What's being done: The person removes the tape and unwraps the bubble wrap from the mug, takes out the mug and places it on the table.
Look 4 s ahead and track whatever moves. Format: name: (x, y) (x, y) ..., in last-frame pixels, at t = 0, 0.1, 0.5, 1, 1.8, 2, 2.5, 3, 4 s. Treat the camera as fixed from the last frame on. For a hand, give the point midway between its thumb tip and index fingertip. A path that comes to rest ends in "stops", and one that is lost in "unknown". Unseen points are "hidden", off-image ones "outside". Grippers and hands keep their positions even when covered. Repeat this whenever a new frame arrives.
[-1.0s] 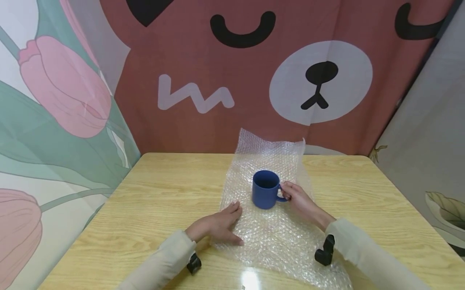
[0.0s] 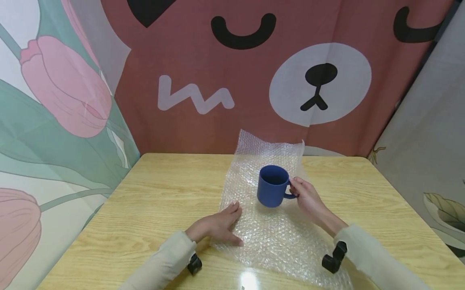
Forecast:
blue mug: (273, 186) (275, 185) (286, 181) (305, 167) (330, 168) (333, 170) (337, 179) (334, 182) (333, 183)
right hand: (296, 184) (298, 183) (309, 177) (331, 166) (355, 166) (358, 167) (361, 175) (358, 179) (355, 182)

